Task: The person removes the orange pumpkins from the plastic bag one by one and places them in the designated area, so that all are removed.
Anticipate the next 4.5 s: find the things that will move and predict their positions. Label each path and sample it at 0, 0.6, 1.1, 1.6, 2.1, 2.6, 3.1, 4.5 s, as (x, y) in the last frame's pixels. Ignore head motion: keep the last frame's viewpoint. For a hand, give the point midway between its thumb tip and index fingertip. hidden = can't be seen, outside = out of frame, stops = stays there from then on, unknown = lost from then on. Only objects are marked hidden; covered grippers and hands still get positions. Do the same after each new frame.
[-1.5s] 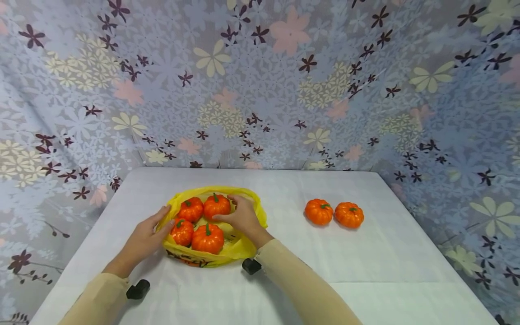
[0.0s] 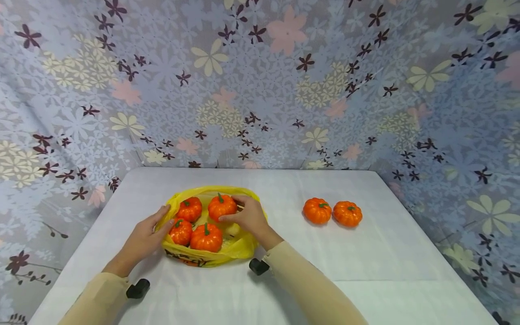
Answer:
small orange pumpkin: (222, 209) (233, 198) (251, 192) (271, 194) (283, 201) (286, 207) stops
right hand: (231, 206) (243, 196) (261, 190) (280, 193) (292, 201) (293, 207) (293, 207) (271, 196)

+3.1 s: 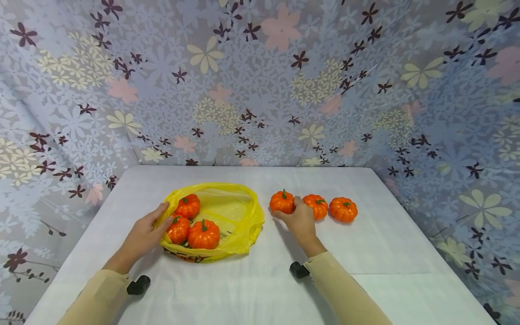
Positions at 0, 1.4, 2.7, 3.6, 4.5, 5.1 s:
right hand: (290, 204) (267, 193) (232, 214) (212, 227) (211, 233) (215, 222)

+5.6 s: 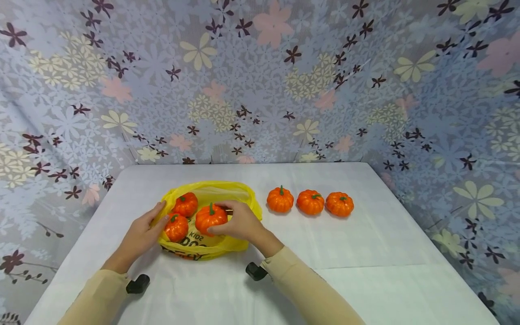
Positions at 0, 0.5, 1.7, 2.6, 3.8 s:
small orange pumpkin: (211, 220) (221, 217) (269, 213) (304, 219) (346, 231)
right hand: (217, 216) (227, 212) (275, 209) (311, 216) (354, 226)

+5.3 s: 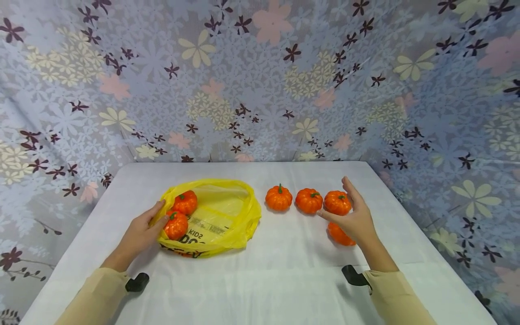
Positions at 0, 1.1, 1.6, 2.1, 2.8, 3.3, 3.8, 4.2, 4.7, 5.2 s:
right hand: (337, 192) (275, 199) (251, 202) (230, 204) (207, 209) (197, 211) (190, 216) (183, 222) (181, 225) (187, 224)

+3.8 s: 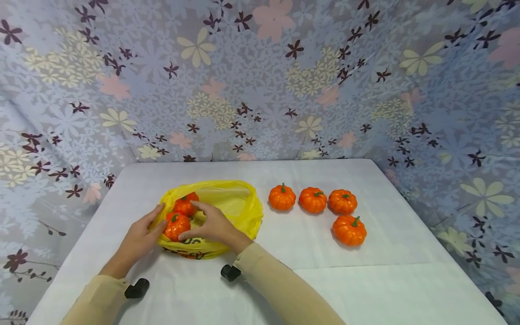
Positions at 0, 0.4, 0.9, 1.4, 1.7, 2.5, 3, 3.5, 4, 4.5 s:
small orange pumpkin: (176, 227) (176, 227) (176, 228) (180, 227) (187, 224) (207, 210) (229, 205) (255, 206) (280, 210) (301, 217)
right hand: (192, 217) (186, 223) (184, 226) (189, 225) (196, 221) (217, 207) (240, 204) (266, 204) (292, 210) (311, 218)

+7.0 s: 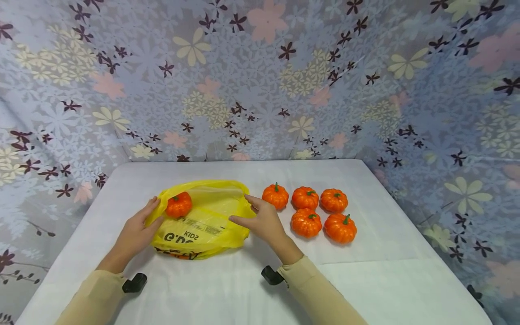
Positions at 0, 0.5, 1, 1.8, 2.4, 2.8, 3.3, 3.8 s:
right hand: (245, 205) (221, 203) (207, 204) (196, 207) (190, 208) (187, 210) (188, 206) (191, 207)

